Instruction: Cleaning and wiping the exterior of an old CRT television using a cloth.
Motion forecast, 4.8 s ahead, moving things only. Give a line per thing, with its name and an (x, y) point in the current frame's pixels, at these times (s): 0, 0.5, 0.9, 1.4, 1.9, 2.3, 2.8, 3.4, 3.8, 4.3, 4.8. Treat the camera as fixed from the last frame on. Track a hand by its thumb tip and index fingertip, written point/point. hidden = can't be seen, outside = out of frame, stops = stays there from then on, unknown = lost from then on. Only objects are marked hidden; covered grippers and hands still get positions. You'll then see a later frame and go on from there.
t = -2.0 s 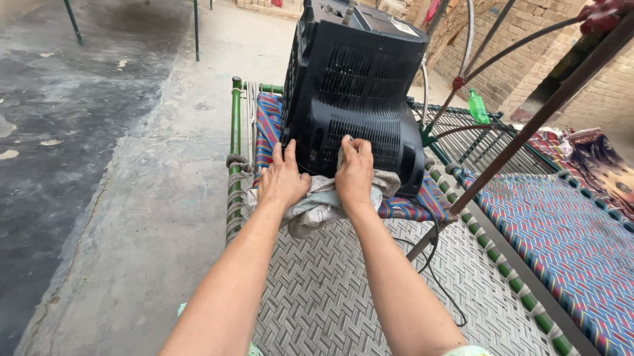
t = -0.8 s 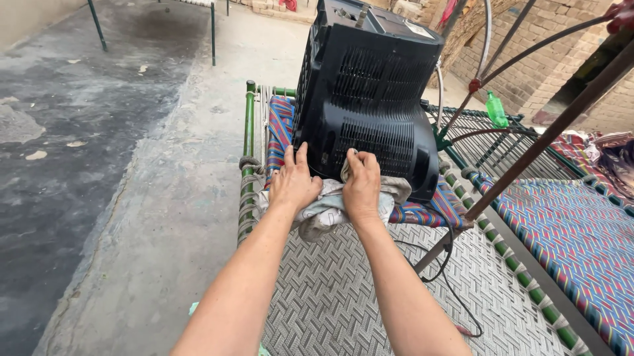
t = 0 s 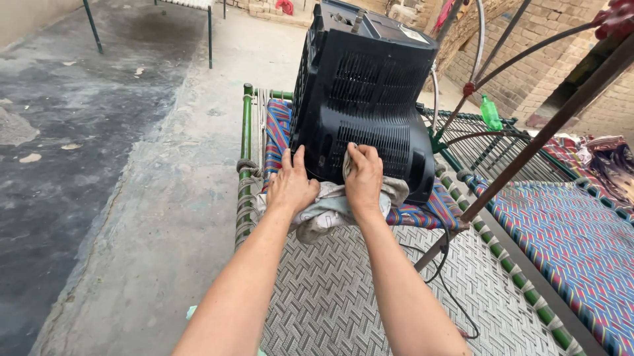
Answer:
grey cleaning cloth: (328, 208) (329, 208) (329, 209) (326, 209) (328, 208) (326, 209) (325, 211) (336, 210) (354, 205) (332, 206) (326, 208)
left hand: (313, 183)/(296, 145) (313, 183)/(296, 145) (313, 184)/(296, 146) (312, 183)/(295, 146) (313, 183)/(297, 145) (314, 183)/(297, 146) (313, 183)/(296, 146) (317, 182)/(300, 147) (317, 174)/(314, 157) (410, 188)/(404, 161) (396, 193)/(408, 169)
right hand: (353, 156)/(349, 145) (355, 158)/(350, 146) (355, 157)/(350, 143) (344, 170)/(346, 150) (349, 159)/(345, 147) (347, 172)/(344, 158) (349, 180)/(343, 159) (373, 187)/(370, 173) (420, 191)/(448, 170) (420, 190)/(450, 171) (419, 194)/(444, 178)

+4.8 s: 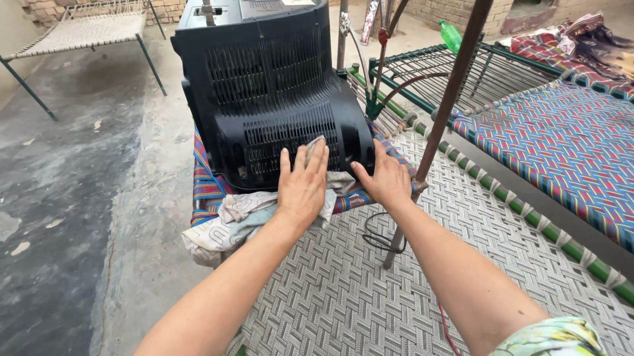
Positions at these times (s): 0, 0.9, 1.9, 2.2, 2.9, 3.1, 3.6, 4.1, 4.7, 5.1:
grey cleaning cloth: (258, 215) (258, 216) (258, 217) (254, 217) (248, 214) (247, 210) (262, 205) (224, 189) (235, 195) (237, 191)
left hand: (321, 176)/(324, 146) (323, 185)/(337, 164) (335, 186)/(339, 157) (331, 199)/(339, 174) (310, 204)/(317, 181) (286, 194)/(287, 164) (242, 166)/(240, 155) (200, 79)/(196, 60) (308, 159)/(320, 150) (326, 165)/(323, 163)
right hand: (353, 165)/(377, 139) (355, 165)/(377, 144) (365, 159)/(377, 145) stops

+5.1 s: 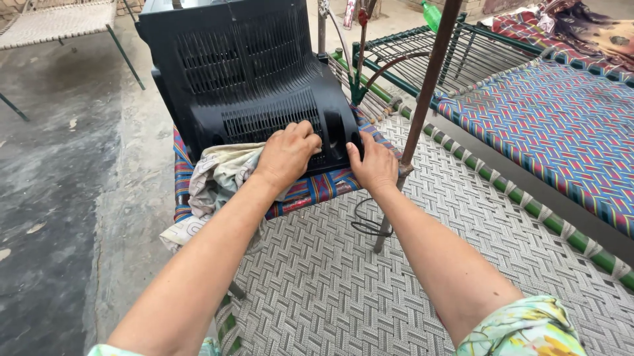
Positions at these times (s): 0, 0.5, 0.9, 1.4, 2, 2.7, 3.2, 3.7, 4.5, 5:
grey cleaning cloth: (226, 183) (228, 185) (230, 188) (227, 190) (229, 189) (234, 192) (232, 183) (231, 183) (224, 188) (216, 198)
left hand: (315, 151)/(312, 149) (322, 143)/(322, 141) (320, 146)/(322, 143) (323, 145)/(322, 144) (321, 149)/(322, 147) (325, 168)/(325, 168) (313, 133)/(313, 135) (313, 143)/(312, 145) (297, 147)/(299, 144) (296, 183)/(299, 178)

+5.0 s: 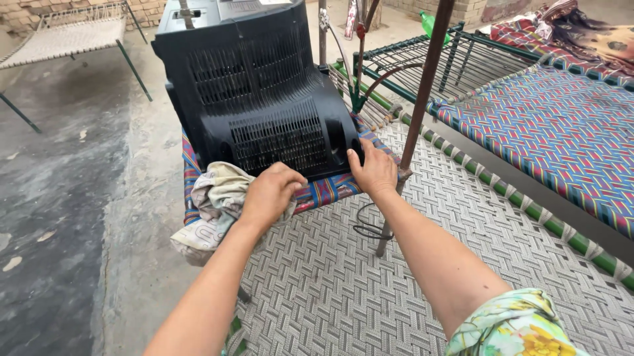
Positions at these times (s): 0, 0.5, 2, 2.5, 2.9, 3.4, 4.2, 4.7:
grey cleaning cloth: (222, 203) (223, 214) (308, 231) (301, 232) (306, 231) (302, 229) (302, 230) (303, 234)
left hand: (299, 188)/(302, 183) (283, 176)/(280, 168) (222, 198)/(205, 180) stops
right hand: (351, 152)/(360, 141) (340, 154)/(335, 142) (288, 153)/(291, 145) (281, 154)/(290, 148) (289, 149)/(294, 148) (282, 148)/(287, 147) stops

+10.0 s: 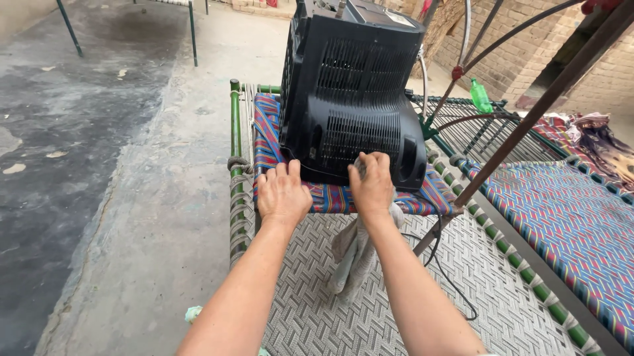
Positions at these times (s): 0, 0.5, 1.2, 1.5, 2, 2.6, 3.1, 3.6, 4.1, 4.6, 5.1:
grey cleaning cloth: (355, 242) (356, 238) (352, 235) (350, 249) (349, 240) (349, 237) (342, 239) (340, 242) (343, 242) (339, 243) (337, 242)
right hand: (355, 165)/(363, 158) (362, 149)/(365, 148) (361, 152)/(364, 152) (356, 170)/(359, 169) (357, 152)/(361, 153) (358, 147)/(361, 148) (357, 147)/(360, 147) (354, 156)/(358, 156) (351, 160)/(356, 160) stops

